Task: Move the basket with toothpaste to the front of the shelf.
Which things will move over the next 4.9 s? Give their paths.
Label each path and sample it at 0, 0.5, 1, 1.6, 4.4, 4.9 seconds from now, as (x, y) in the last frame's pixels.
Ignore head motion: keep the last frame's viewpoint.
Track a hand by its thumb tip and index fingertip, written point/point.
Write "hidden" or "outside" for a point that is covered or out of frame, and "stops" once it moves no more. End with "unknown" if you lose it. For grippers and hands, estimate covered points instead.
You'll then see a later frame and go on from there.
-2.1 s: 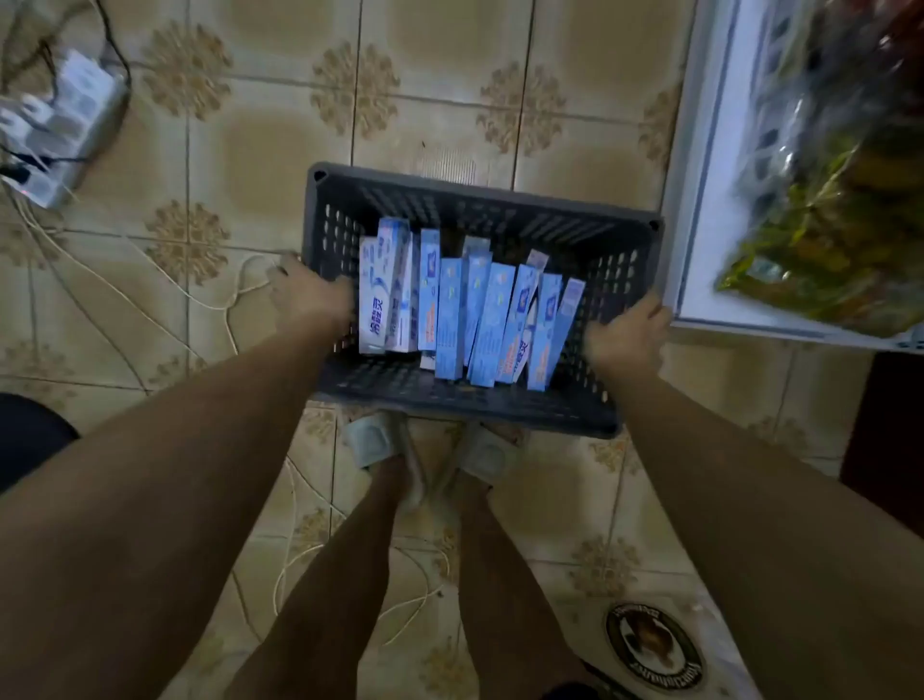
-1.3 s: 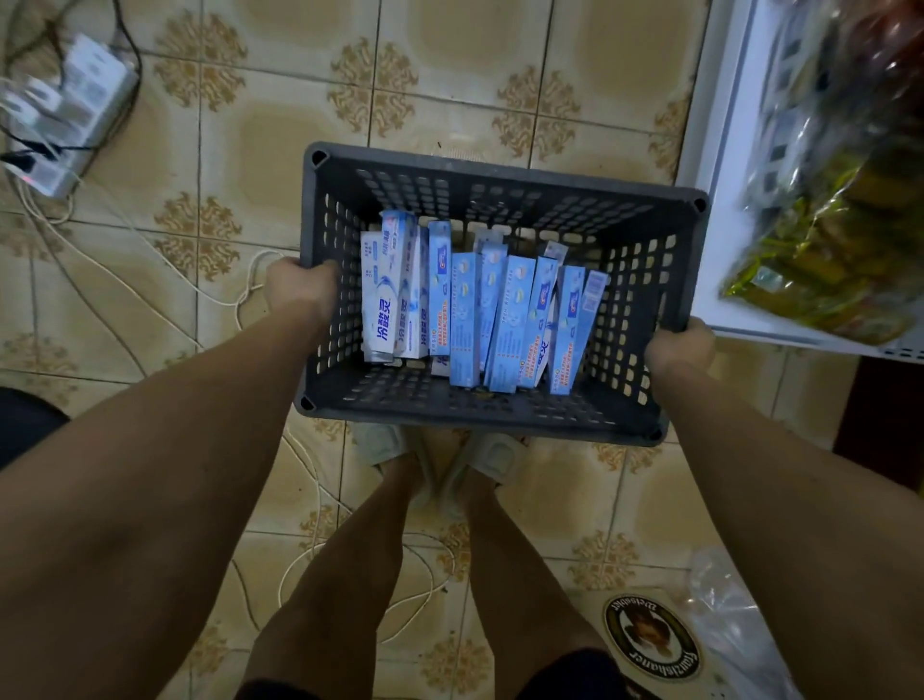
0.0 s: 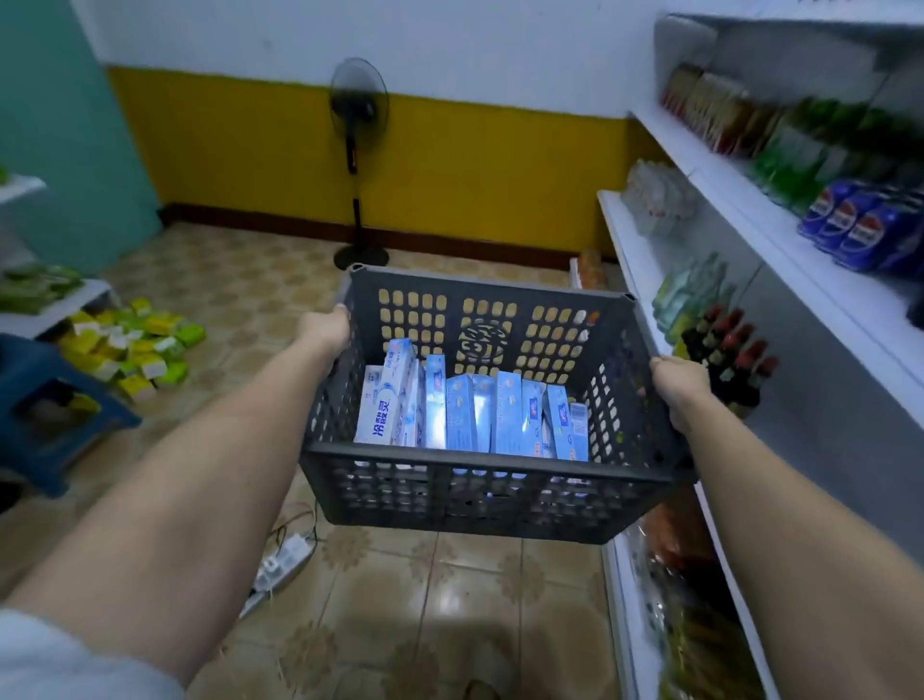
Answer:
dark gray plastic basket: (488, 408) (496, 310) (468, 268) (462, 229) hidden (554, 290)
left hand: (342, 296)/(342, 327) (378, 225)/(384, 251) (378, 193)/(376, 216) (394, 169)/(393, 189) unknown
right hand: (658, 358)/(645, 359) (630, 272)/(627, 274) (567, 232)/(575, 243) (543, 191)/(547, 202) unknown

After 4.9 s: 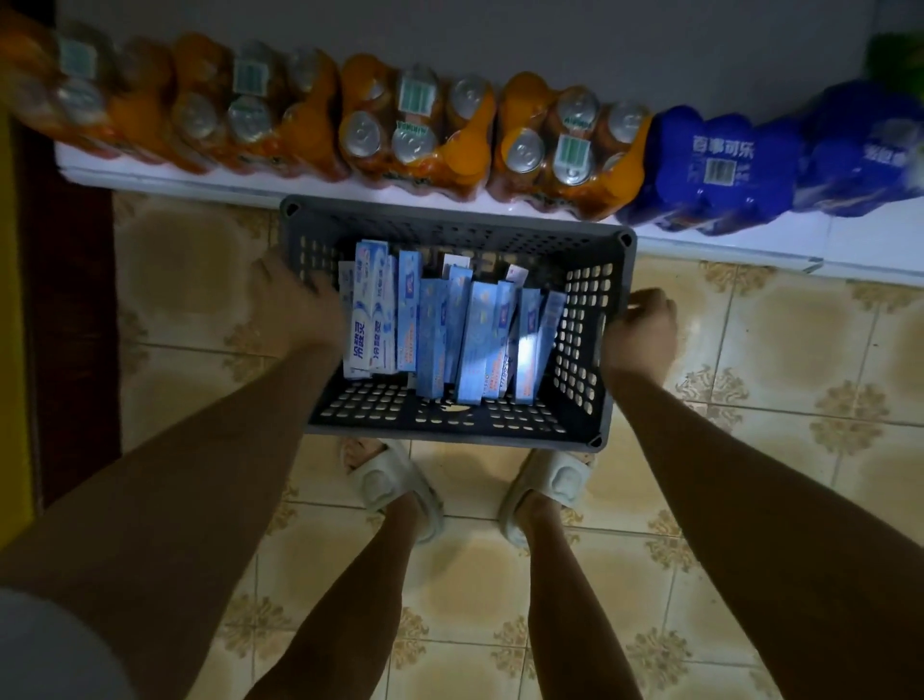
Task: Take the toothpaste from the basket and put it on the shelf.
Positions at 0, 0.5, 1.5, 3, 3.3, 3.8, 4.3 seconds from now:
left hand: (308, 266)/(284, 257) (458, 340)/(457, 342) (467, 345)/(472, 347) unknown
right hand: (622, 319)/(625, 304) (503, 362)/(503, 350) (526, 389)/(501, 362) unknown

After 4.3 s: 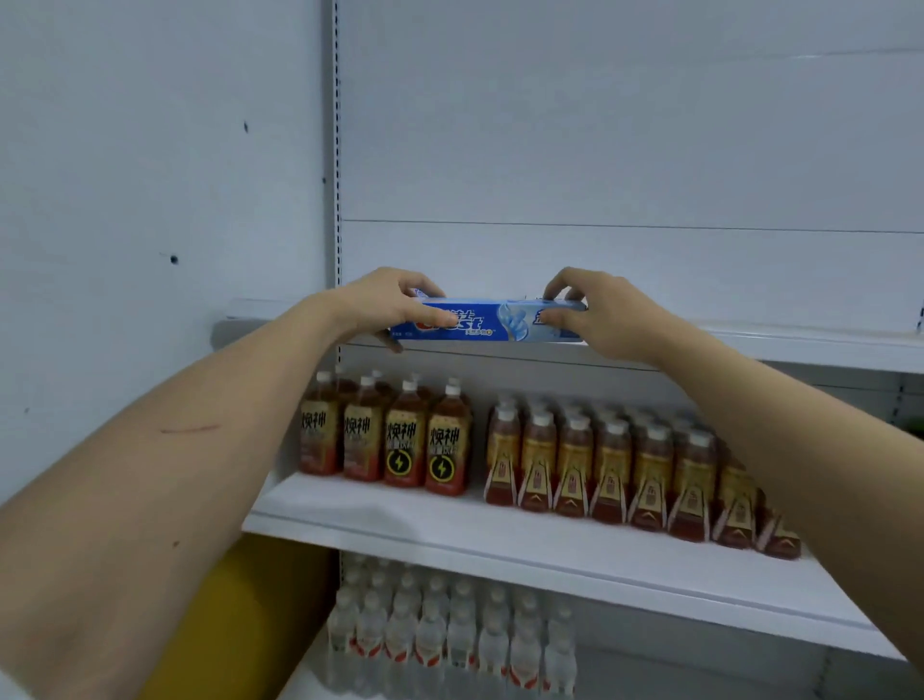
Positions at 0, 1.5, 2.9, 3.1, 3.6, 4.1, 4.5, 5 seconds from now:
blue Crest toothpaste box: (487, 320) (477, 287) (472, 295) (472, 295) (472, 295) hidden hidden hidden
left hand: (451, 320)/(444, 306) (441, 288)/(449, 276) (432, 219)/(444, 244) (414, 217)/(435, 238) (384, 299)/(419, 306) (371, 527)/(405, 526) (460, 692)/(482, 698) outside
right hand: (540, 309)/(544, 301) (508, 282)/(505, 276) (506, 234)/(505, 247) (515, 217)/(499, 234) (487, 284)/(467, 283) (471, 555)/(458, 542) outside outside

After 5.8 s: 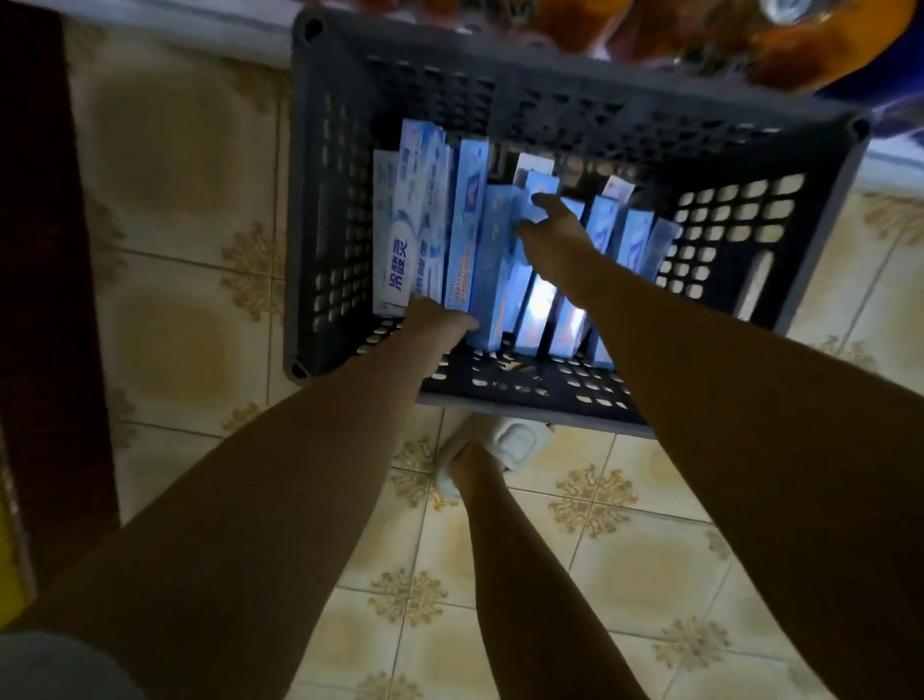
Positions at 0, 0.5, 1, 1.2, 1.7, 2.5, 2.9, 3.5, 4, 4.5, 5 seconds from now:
blue Crest toothpaste box: (494, 267) (500, 265) (521, 256) (531, 245) (556, 246) hidden hidden hidden hidden hidden hidden
left hand: (483, 328)/(441, 311) (502, 339)/(473, 324) (470, 316)/(490, 313) (467, 296)/(485, 301) (416, 233)/(435, 274) unknown
right hand: (524, 228)/(534, 205) (494, 307)/(503, 313) (555, 234)/(525, 249) (562, 220)/(544, 226) (569, 273)/(561, 263) unknown

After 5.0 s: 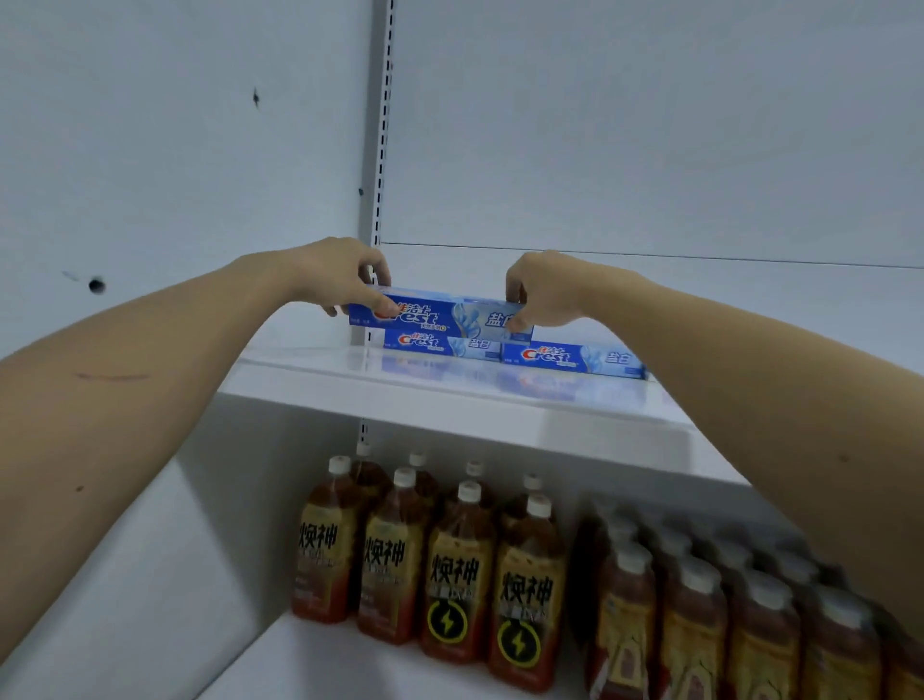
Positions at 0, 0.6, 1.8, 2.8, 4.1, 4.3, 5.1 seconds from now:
blue Crest toothpaste box: (439, 315) (431, 335) (442, 348) (442, 348) hidden hidden hidden
left hand: (394, 314)/(383, 294) (395, 336)/(397, 318) (475, 186)/(480, 235) (464, 516)/(510, 495) outside outside outside
right hand: (505, 329)/(512, 312) (487, 342)/(491, 331) (601, 190)/(563, 235) (728, 565)/(619, 524) outside outside outside

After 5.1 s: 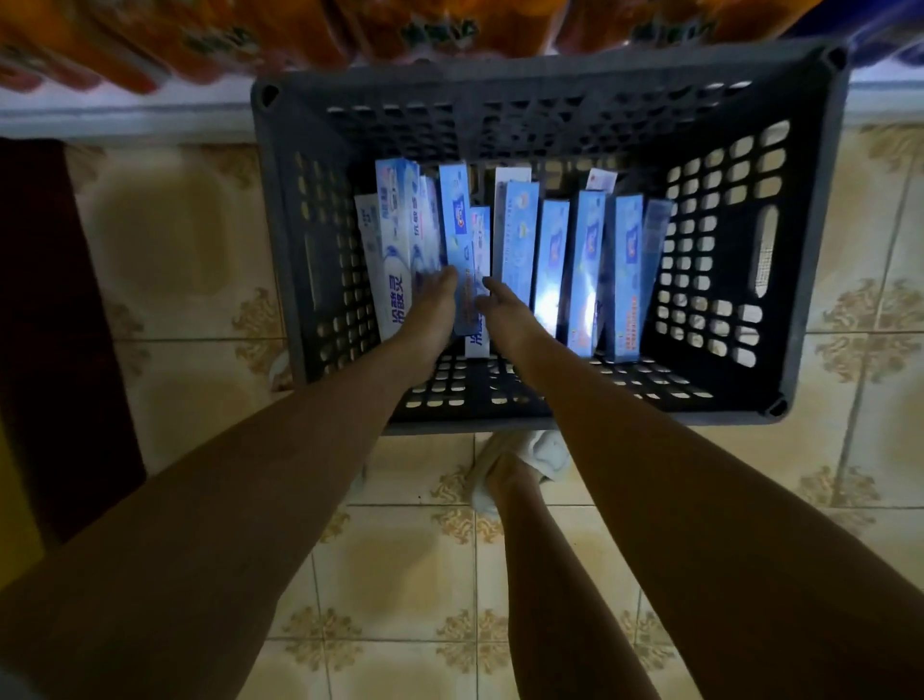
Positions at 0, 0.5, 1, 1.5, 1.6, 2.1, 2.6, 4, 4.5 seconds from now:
blue Crest toothpaste box: (459, 242) (462, 257) (466, 287) (467, 305) (463, 306) hidden hidden hidden hidden
left hand: (451, 264)/(454, 274) (459, 291)/(466, 300) (480, 319)/(458, 308) (448, 343)/(444, 314) (430, 347)/(437, 311) unknown
right hand: (482, 298)/(487, 282) (496, 338)/(476, 306) (499, 376)/(457, 348) (515, 337)/(491, 321) (541, 297)/(554, 271) outside unknown

